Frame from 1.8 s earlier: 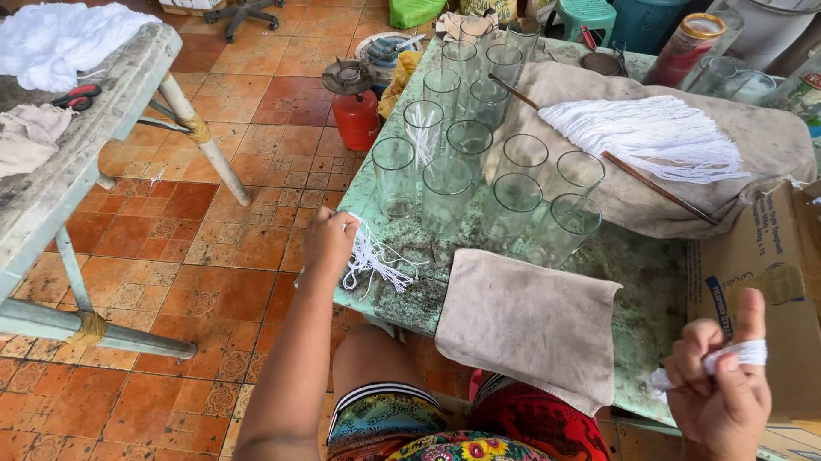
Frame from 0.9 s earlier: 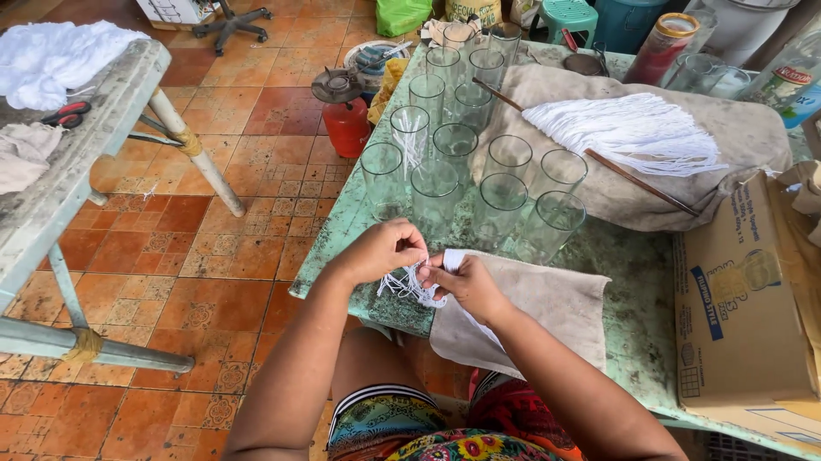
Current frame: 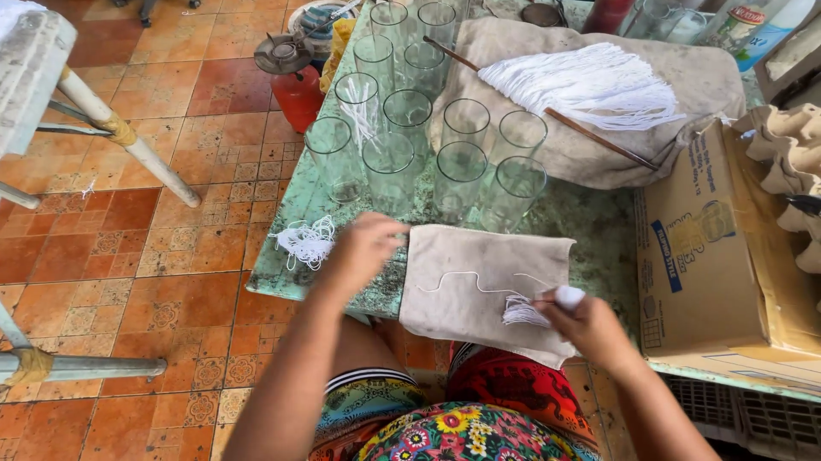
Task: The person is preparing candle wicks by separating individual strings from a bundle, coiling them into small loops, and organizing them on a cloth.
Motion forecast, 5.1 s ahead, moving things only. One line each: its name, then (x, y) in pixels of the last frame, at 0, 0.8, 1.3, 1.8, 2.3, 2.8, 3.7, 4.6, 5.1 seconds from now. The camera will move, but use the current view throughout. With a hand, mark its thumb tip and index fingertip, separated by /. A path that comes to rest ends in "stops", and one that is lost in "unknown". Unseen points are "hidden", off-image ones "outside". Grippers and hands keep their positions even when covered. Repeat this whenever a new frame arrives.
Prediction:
bundle of looped white wicks: (545, 305) (535, 303) (558, 314) (554, 315) (607, 307) (545, 318) (509, 307) (502, 314) (577, 314)
single white wick string: (477, 277) (481, 275) (499, 281) (490, 290) (505, 272) (496, 284) (475, 289) (495, 298) (490, 299)
left hand: (394, 246)/(407, 227) (440, 256)/(440, 255) (423, 275)/(420, 277) (414, 290)/(407, 292) (400, 278)/(399, 277) (495, 302)/(502, 278) (469, 288)/(468, 287) (476, 301)/(478, 298) (424, 290)/(426, 285)
right hand: (539, 311)/(538, 305) (530, 292)/(529, 289) (589, 284)/(579, 264) (572, 287)/(570, 264) (618, 270)/(655, 241) (501, 294)/(523, 267) (487, 298)/(480, 295) (519, 289)/(517, 301) (641, 282)/(654, 249)

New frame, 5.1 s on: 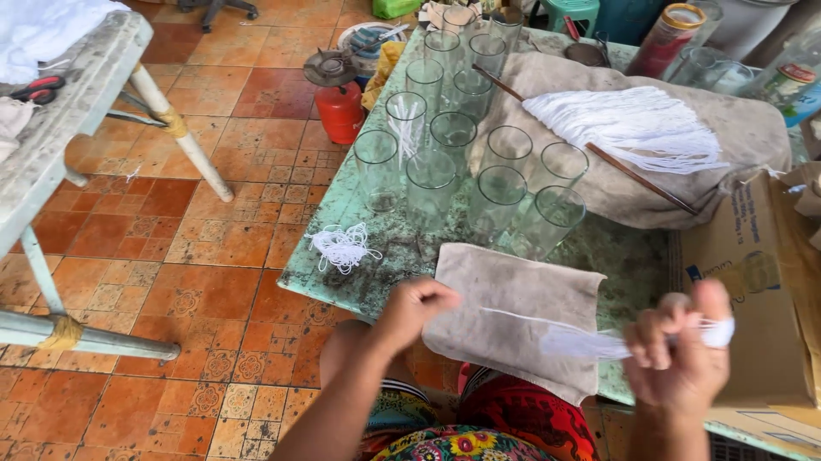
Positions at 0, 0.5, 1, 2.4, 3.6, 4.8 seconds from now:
bundle of looped white wicks: (616, 344) (521, 309) (471, 302) (588, 363) (577, 368) (581, 370)
tangle of loose white strings: (343, 247) (360, 241) (417, 261) (329, 210) (352, 251) (352, 251)
single white wick string: hidden hidden hidden (507, 296) (541, 321) (532, 320)
left hand: (455, 303)/(458, 298) (363, 242)/(356, 237) (421, 239)/(417, 233) (331, 194)/(329, 197) (468, 312)/(466, 313) (453, 308)/(447, 310)
right hand: (687, 320)/(705, 288) (494, 304)/(484, 279) (430, 289)/(430, 265) (625, 325)/(621, 325) (639, 334)/(638, 326) (619, 339)/(617, 326)

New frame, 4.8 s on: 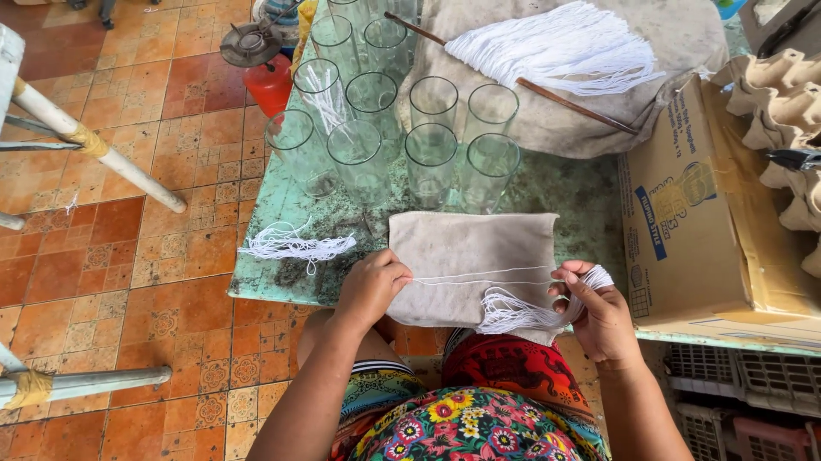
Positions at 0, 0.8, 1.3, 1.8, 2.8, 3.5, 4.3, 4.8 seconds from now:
bundle of looped white wicks: (539, 314) (588, 275) (526, 292) (477, 308) (491, 294) (561, 278) (423, 277) (514, 304)
single white wick string: (485, 275) (466, 275) (466, 284) (466, 282) (473, 277) (467, 272) hidden hidden
single white wick string: hidden hidden hidden hidden hidden hidden (370, 257) (449, 240)
left hand: (407, 280)/(402, 284) (397, 269)/(397, 264) (465, 284)/(467, 282) (468, 291)/(465, 286) (462, 280)/(461, 276) (358, 272)/(361, 268) (369, 247)/(365, 252) (369, 234)/(370, 235)
right hand: (569, 277)/(567, 264) (538, 270)/(556, 237) (468, 286)/(484, 245) (465, 290)/(458, 283) (495, 264)/(493, 279) (616, 231)/(648, 173) (383, 264)/(381, 258) (526, 251)/(519, 250)

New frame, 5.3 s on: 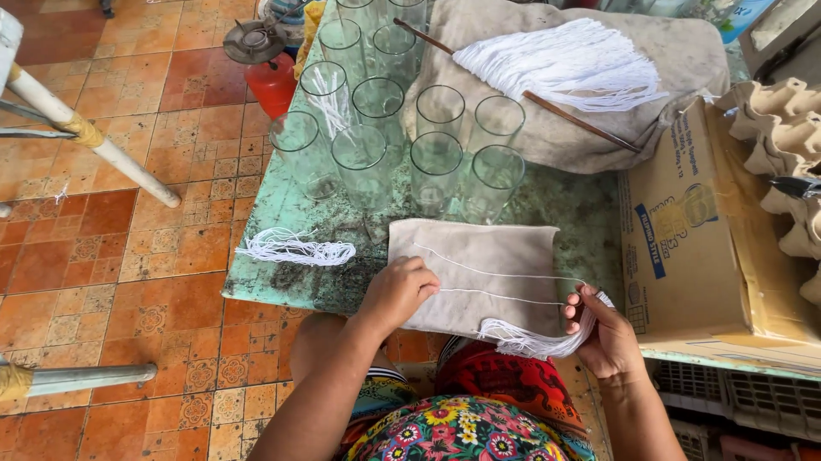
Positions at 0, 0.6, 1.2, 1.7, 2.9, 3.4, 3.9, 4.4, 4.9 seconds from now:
bundle of looped white wicks: (549, 343) (548, 345) (558, 337) (558, 343) (508, 313) (468, 341) (494, 310) (496, 313) (473, 344)
single white wick string: (500, 284) (481, 273) (490, 274) (509, 282) (470, 310) (478, 324) (462, 309) (464, 304) (462, 297)
left hand: (435, 290)/(433, 290) (416, 246)/(413, 245) (420, 250)/(414, 249) (455, 265)/(453, 261) (467, 313)/(470, 300) (476, 328)/(473, 323) (453, 314)/(453, 309) (455, 308)/(452, 311) (460, 315)/(456, 318)
right hand: (584, 290)/(576, 285) (560, 311)/(552, 309) (586, 290)/(584, 294) (597, 292)/(592, 296) (468, 309)/(463, 310) (461, 317)/(454, 310) (470, 303)/(467, 305) (476, 303)/(475, 312) (435, 382)/(433, 373)

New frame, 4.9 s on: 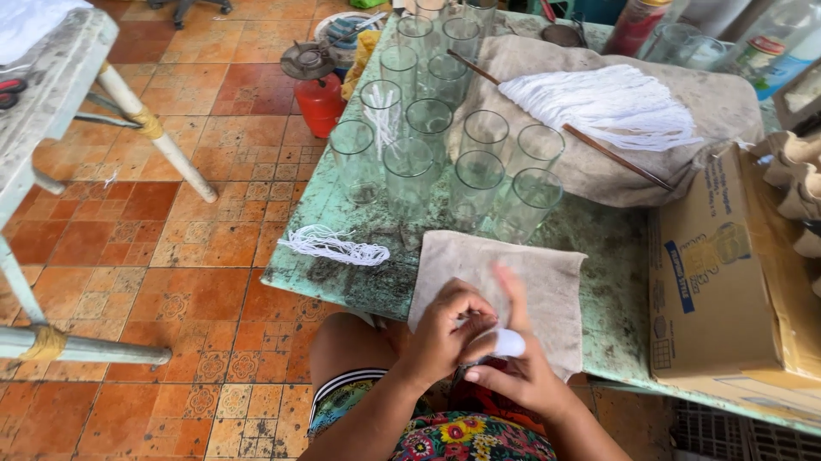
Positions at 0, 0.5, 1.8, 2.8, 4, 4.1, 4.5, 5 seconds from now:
bundle of looped white wicks: (507, 343) (575, 323) (515, 314) (559, 357) (553, 360) stops
tangle of loose white strings: (335, 246) (335, 246) (375, 261) (347, 245) stops
single white wick string: hidden hidden (444, 263) (512, 303) (511, 304) (514, 302) (519, 302) (508, 300)
left hand: (493, 318)/(490, 320) (409, 280)/(413, 284) (374, 250)/(379, 248) (448, 289)/(443, 286) (456, 277)/(456, 273) (471, 295)/(468, 292) (461, 288)/(456, 289) (452, 290)/(452, 277)
right hand: (468, 375)/(466, 366) (629, 285)/(638, 241) (519, 273)/(518, 277) (592, 317)/(586, 315) (584, 319)/(584, 317) (583, 317)/(582, 316) (587, 317)/(584, 316) (575, 320)/(570, 318)

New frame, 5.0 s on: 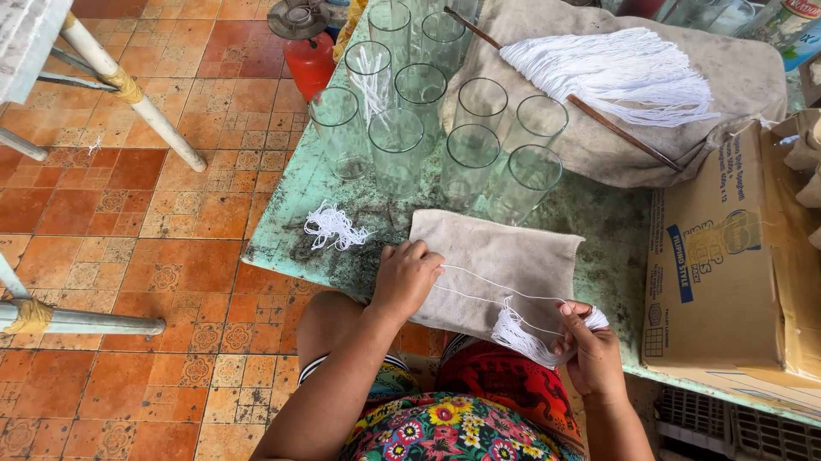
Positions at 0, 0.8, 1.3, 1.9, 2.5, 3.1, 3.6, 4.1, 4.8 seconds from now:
bundle of looped white wicks: (536, 346) (543, 328) (542, 327) (616, 331) (523, 307) (461, 339) (495, 301) (499, 309) (613, 319)
single white wick string: (498, 287) (469, 289) (467, 291) (510, 274) (473, 288) (474, 322) (462, 291) (462, 293) (543, 295)
left hand: (440, 275)/(440, 262) (404, 266)/(405, 262) (406, 269)/(404, 265) (393, 258)/(398, 259) (474, 298)/(480, 269) (472, 326)/(475, 320) (453, 298)/(448, 297) (455, 295)/(451, 297) (360, 254)/(361, 252)
right hand: (565, 309)/(561, 307) (540, 315)/(540, 320) (540, 311)/(533, 311) (626, 294)/(644, 275) (477, 293)/(492, 257) (457, 301)/(451, 305) (468, 291)/(464, 293) (473, 295)/(474, 303) (685, 286)/(731, 240)

